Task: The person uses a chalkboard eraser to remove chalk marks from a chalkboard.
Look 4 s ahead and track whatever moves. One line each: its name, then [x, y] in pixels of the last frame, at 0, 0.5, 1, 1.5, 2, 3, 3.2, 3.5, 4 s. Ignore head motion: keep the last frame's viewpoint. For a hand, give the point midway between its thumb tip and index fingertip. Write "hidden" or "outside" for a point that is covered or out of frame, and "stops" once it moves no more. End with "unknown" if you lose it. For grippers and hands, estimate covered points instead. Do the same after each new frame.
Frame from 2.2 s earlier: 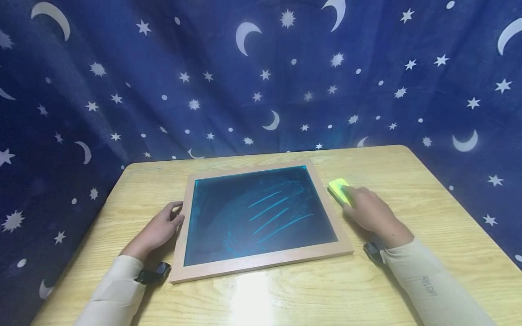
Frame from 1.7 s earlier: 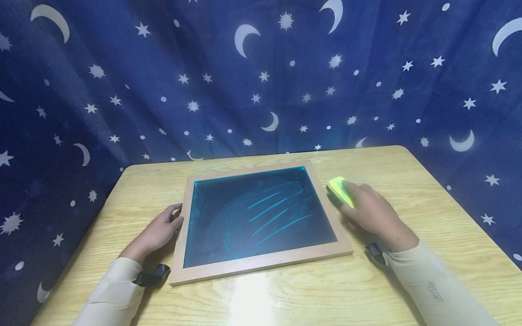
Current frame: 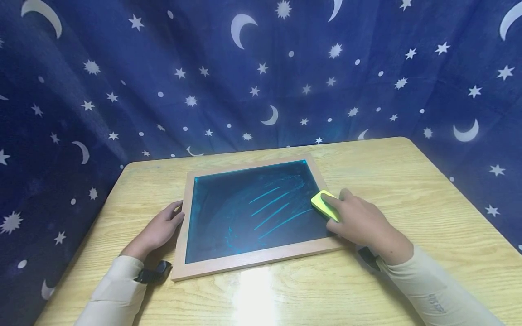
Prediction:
yellow chalkboard eraser: [327, 206] [323, 208] [316, 214] [308, 223] [303, 229] [305, 223] [309, 220] [312, 214] [315, 212]
right hand: [331, 209] [326, 211] [317, 217] [309, 227] [302, 233] [306, 228] [310, 223] [315, 217] [318, 214]

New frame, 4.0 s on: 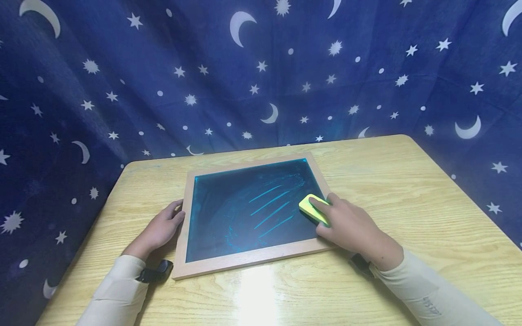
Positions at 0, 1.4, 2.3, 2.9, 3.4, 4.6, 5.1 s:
yellow chalkboard eraser: [316, 210] [306, 216] [292, 228] [294, 226] [298, 220] [310, 208] [304, 212]
right hand: [318, 212] [311, 221] [296, 234] [297, 232] [303, 226] [316, 213] [311, 218]

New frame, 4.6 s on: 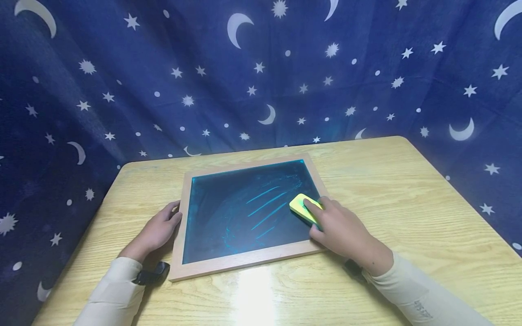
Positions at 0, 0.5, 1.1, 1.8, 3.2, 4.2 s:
yellow chalkboard eraser: [307, 209] [301, 213] [289, 224] [277, 235] [282, 226] [309, 201]
right hand: [312, 214] [308, 219] [293, 229] [281, 242] [288, 234] [312, 209]

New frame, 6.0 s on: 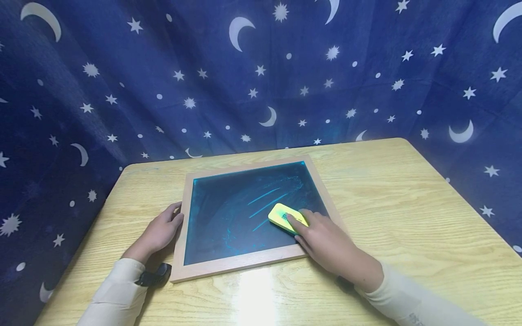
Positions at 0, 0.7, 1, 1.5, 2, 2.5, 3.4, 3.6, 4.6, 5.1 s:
yellow chalkboard eraser: [288, 219] [278, 233] [277, 234] [278, 231] [284, 221] [292, 214] [299, 208] [298, 209] [284, 222] [283, 223]
right hand: [294, 228] [283, 243] [282, 244] [283, 241] [290, 230] [297, 222] [304, 218] [303, 218] [289, 233] [289, 233]

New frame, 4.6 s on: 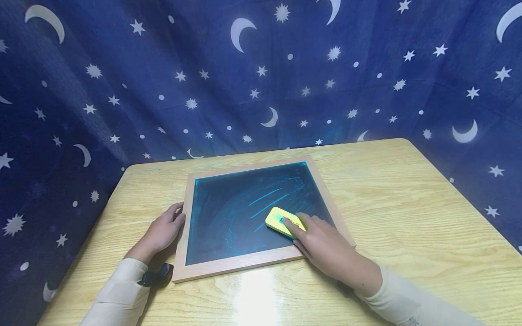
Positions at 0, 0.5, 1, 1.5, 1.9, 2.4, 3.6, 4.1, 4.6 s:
yellow chalkboard eraser: [285, 223] [285, 224] [286, 222] [292, 215] [298, 209] [299, 208] [288, 218] [283, 222] [276, 226]
right hand: [291, 233] [290, 234] [293, 230] [298, 223] [304, 218] [304, 217] [294, 227] [288, 232] [281, 236]

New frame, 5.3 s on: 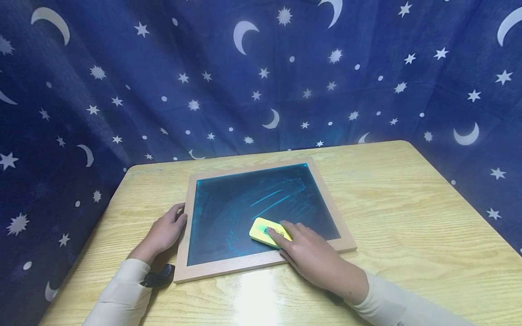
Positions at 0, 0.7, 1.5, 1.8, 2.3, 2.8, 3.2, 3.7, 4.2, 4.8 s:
yellow chalkboard eraser: [271, 234] [269, 237] [280, 226] [284, 221] [290, 215] [298, 209] [304, 205] [308, 200] [310, 196] [304, 194]
right hand: [275, 244] [273, 246] [285, 233] [290, 229] [296, 223] [303, 218] [309, 214] [313, 208] [316, 202] [311, 201]

